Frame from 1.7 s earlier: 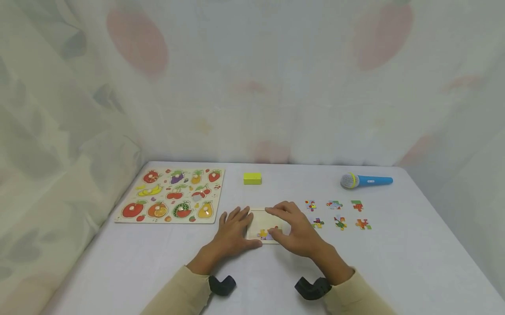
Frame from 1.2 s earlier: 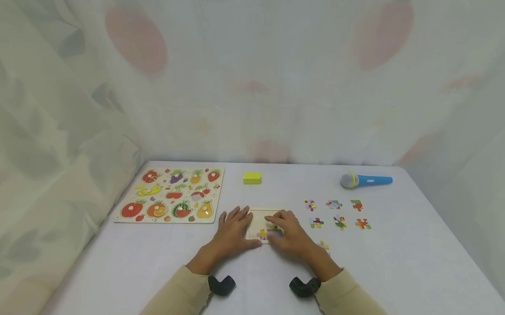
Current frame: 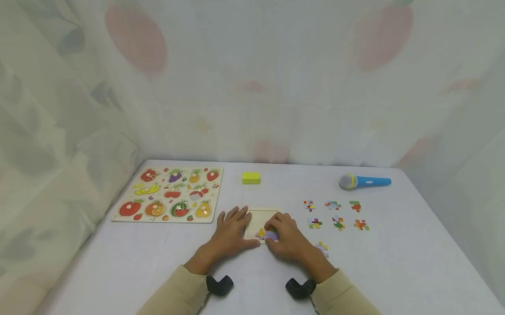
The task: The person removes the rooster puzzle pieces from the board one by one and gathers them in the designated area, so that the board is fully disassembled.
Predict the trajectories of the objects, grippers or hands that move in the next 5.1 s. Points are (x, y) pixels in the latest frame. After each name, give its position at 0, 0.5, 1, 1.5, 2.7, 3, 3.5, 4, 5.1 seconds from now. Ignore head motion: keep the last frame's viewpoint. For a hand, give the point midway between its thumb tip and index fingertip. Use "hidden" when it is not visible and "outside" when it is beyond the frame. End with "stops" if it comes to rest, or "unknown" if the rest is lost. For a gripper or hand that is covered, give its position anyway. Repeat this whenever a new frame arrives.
yellow and purple jigsaw piece: (261, 234) (261, 234) (262, 234) (261, 234) (263, 230) (265, 228) (291, 225) (322, 226) (345, 246)
right hand: (261, 237) (263, 234) (261, 234) (258, 237) (259, 232) (262, 229) (289, 228) (323, 230) (346, 248)

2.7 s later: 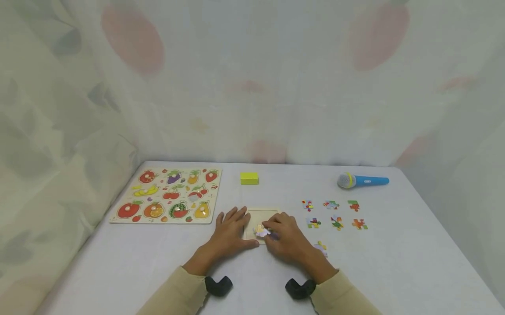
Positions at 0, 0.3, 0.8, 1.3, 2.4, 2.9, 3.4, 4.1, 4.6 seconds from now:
yellow and purple jigsaw piece: (262, 230) (264, 228) (289, 225) (320, 226) (343, 245) stops
right hand: (258, 232) (261, 230) (287, 228) (322, 230) (345, 248) (345, 248) (347, 228) (299, 209) (272, 215)

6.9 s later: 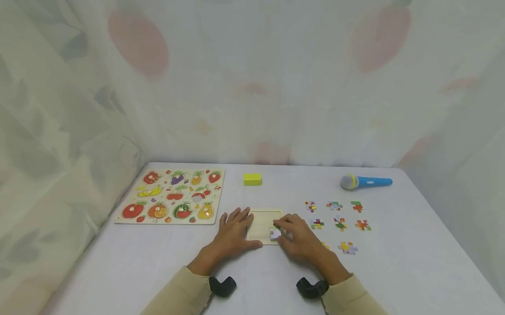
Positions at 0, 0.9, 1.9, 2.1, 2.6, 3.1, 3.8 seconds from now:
green and purple corner jigsaw piece: (275, 232) (296, 227) (346, 226) (359, 229) (373, 237) (373, 244) (373, 245)
right hand: (271, 231) (294, 227) (346, 229) (357, 231) (371, 239) (371, 244) (372, 246)

